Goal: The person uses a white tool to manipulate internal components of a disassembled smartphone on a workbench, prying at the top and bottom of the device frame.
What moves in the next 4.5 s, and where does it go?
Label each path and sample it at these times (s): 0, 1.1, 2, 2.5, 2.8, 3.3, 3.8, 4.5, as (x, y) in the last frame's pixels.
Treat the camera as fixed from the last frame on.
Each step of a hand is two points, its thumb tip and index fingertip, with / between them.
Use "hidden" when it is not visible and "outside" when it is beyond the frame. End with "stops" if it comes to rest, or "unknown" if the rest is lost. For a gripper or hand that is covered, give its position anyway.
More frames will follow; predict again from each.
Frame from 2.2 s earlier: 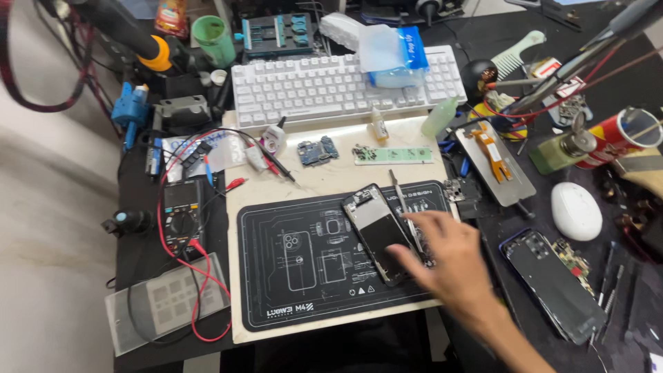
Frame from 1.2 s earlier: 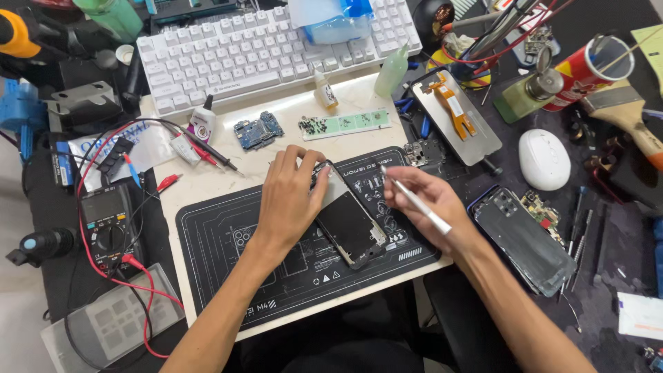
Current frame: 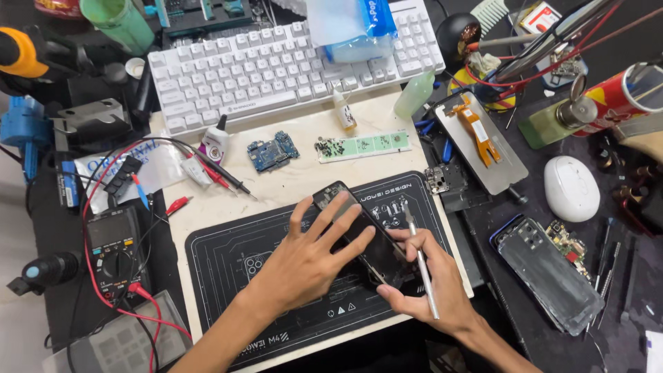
black disassembled smartphone frame: (363, 236) (348, 238) stops
silver-white craft knife: (422, 262) (419, 299) (416, 297) (416, 295) (407, 285) (410, 292) (408, 284) (415, 290)
left hand: (336, 257)/(370, 232) (323, 253)/(362, 238) (330, 256)/(358, 238) (327, 255)/(358, 237) (327, 253)/(357, 238) (326, 255)/(355, 238) (326, 253)/(355, 238) (325, 253)/(354, 232)
right hand: (381, 290)/(409, 259) (397, 278)/(404, 274) (395, 283)/(404, 276) (391, 275)/(400, 270) (385, 268)/(391, 256) (386, 269)/(394, 260) (387, 268)/(393, 253) (390, 268)/(397, 258)

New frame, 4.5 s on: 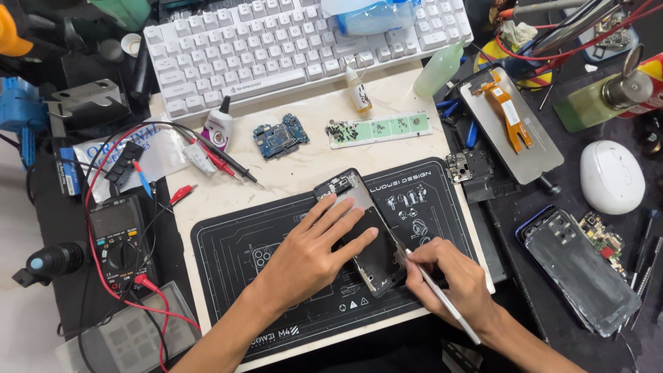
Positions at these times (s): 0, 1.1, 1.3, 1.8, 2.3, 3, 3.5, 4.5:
black disassembled smartphone frame: (362, 233) (366, 266) stops
silver-white craft knife: (436, 290) (406, 266) (412, 275) (413, 276) (409, 271) (414, 277) (411, 271) (408, 267)
left hand: (340, 249)/(372, 230) (350, 285)/(370, 265) (350, 280)/(369, 262) (346, 280)/(368, 261) (349, 280)/(370, 263) (349, 282)/(368, 263) stops
right hand: (410, 266)/(417, 256) (382, 248)/(389, 239) (382, 256)/(390, 248) (384, 259)/(390, 246) (383, 254)/(389, 245) (382, 255)/(390, 247) (382, 255)/(389, 246) (380, 249)/(387, 241)

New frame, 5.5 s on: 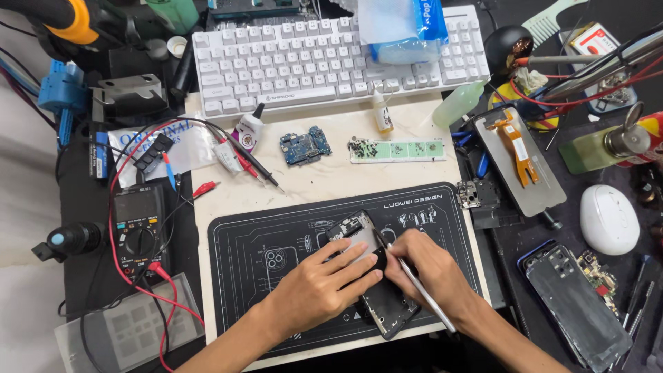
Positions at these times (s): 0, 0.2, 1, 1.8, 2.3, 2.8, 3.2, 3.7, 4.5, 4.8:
silver-white craft knife: (415, 281) (413, 279) (408, 269) (410, 267) (411, 269) (419, 253) (425, 272) (423, 275) (410, 268) (408, 263)
right hand: (388, 259)/(395, 252) (383, 257)/(393, 250) (378, 253)/(387, 243) (379, 248)/(387, 239) (379, 248)/(389, 239) (393, 235)/(393, 226) (389, 249)/(397, 243) (388, 250)/(397, 242) (384, 247)/(391, 237) (381, 246)/(387, 235)

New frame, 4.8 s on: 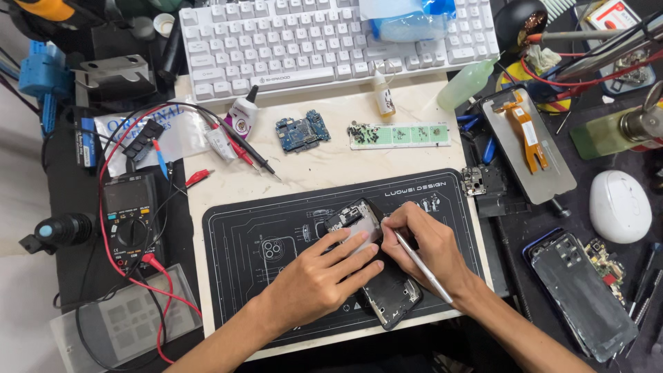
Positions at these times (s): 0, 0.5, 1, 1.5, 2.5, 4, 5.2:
black disassembled smartphone frame: (376, 264) (375, 265) (375, 265) (374, 267) (374, 265) (380, 278) (370, 280)
silver-white craft knife: (412, 255) (417, 259) (412, 255) (412, 253) (412, 270) (430, 236) (399, 275)
left hand: (357, 279)/(378, 264) (356, 280)/(375, 264) (358, 279)/(377, 263) (355, 282)/(375, 266) (357, 279)/(375, 264) (359, 297)/(382, 278) (340, 279)/(357, 252)
right hand: (385, 236)/(392, 226) (386, 234)/(395, 227) (383, 234)/(392, 225) (383, 233)/(384, 224) (384, 247)/(392, 237) (392, 229)/(398, 221) (375, 262)/(380, 249)

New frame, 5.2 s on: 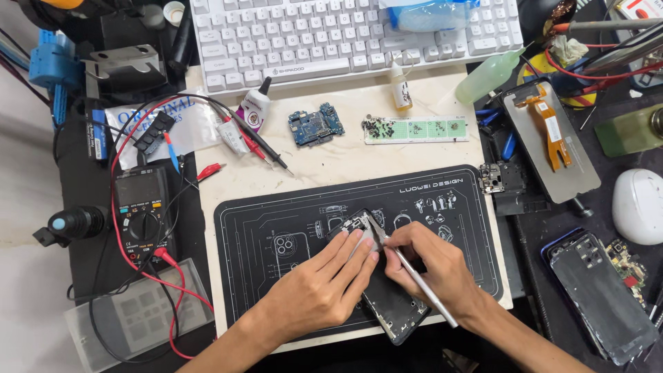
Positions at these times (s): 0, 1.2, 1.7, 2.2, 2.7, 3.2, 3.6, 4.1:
black disassembled smartphone frame: (381, 277) (377, 277) (377, 276) (377, 277) (369, 278) (341, 277) (347, 277) (360, 279)
silver-white craft knife: (411, 271) (413, 263) (424, 263) (419, 264) (415, 265) (411, 267) (416, 264) (415, 270)
left hand: (351, 275)/(369, 248) (356, 275)/(366, 251) (349, 280)/(365, 255) (350, 279)/(365, 256) (348, 278)/(356, 262) (326, 278)/(339, 265) (342, 282)/(347, 269) (354, 284)/(356, 272)
right hand: (387, 257)/(392, 244) (385, 248)/(391, 236) (394, 243)/(399, 231) (388, 248)/(395, 236) (384, 247)/(393, 234) (381, 249)/(384, 237) (383, 243)/(391, 234) (381, 247)/(390, 238)

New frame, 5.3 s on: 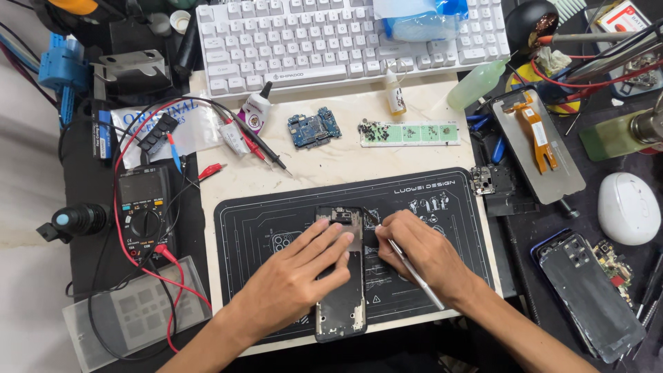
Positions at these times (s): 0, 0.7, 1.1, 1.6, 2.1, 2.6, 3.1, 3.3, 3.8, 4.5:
black disassembled smartphone frame: (340, 274) (355, 277) (368, 277) (369, 278) (360, 278) (342, 272) (363, 282) (375, 279) (408, 273) (366, 270)
silver-white craft knife: (408, 265) (403, 274) (406, 271) (407, 270) (402, 265) (401, 254) (422, 225) (432, 219) (438, 218) (446, 204)
left hand: (333, 274)/(339, 263) (340, 278)/(350, 260) (347, 280)/(358, 261) (349, 279)/(360, 262) (341, 279)/(352, 263) (324, 274)/(342, 262) (340, 292)/(356, 268) (358, 285)/(371, 264) (388, 275)/(403, 258) (351, 265)/(365, 255)
right hand: (379, 246)/(384, 231) (373, 254)/(381, 242) (374, 245)/(381, 236) (374, 244)/(381, 235) (371, 246)/(379, 232) (371, 240)/(376, 230) (384, 222)/(383, 204) (390, 217)/(392, 204) (416, 222)/(423, 199) (420, 204)/(432, 196)

